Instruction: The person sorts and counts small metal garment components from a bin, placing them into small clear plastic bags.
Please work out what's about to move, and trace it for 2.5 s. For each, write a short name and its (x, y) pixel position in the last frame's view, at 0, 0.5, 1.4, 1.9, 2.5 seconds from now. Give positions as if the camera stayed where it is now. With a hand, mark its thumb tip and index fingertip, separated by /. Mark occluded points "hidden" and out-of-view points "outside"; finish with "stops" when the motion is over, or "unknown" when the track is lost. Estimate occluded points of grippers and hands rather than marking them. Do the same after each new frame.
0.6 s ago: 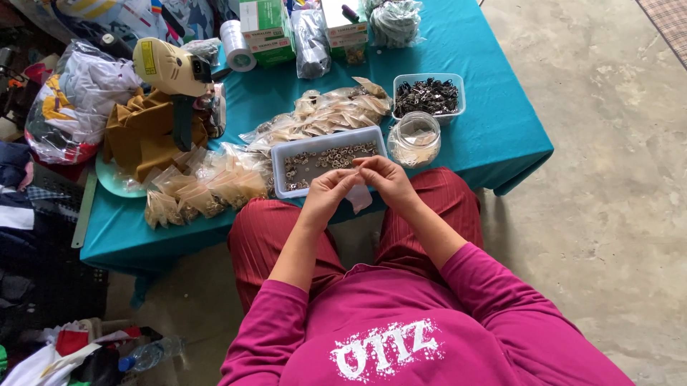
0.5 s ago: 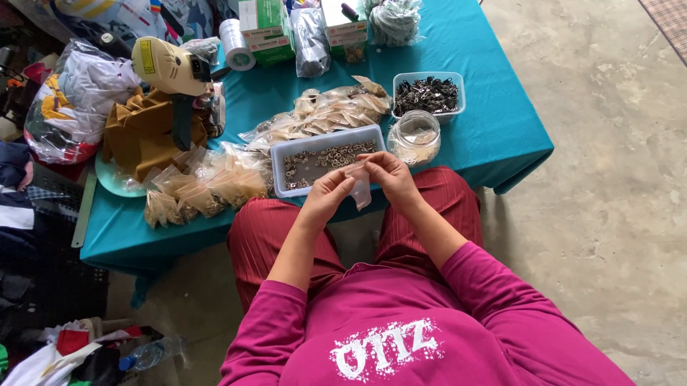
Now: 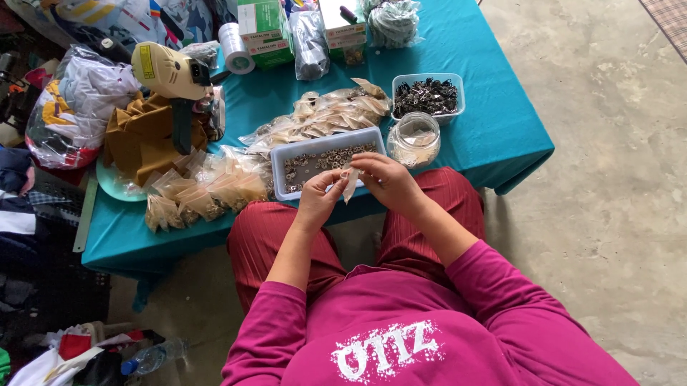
small clear plastic bag: (350, 184) (349, 196) hidden hidden (309, 160)
left hand: (347, 178)/(351, 175) (348, 186)/(352, 184) (357, 219)/(366, 209) (344, 180)/(338, 182) (310, 151)/(314, 140)
right hand: (359, 172)/(350, 161) (356, 183)/(362, 185) (349, 207)/(349, 222) (330, 181)/(321, 178) (336, 130)/(333, 129)

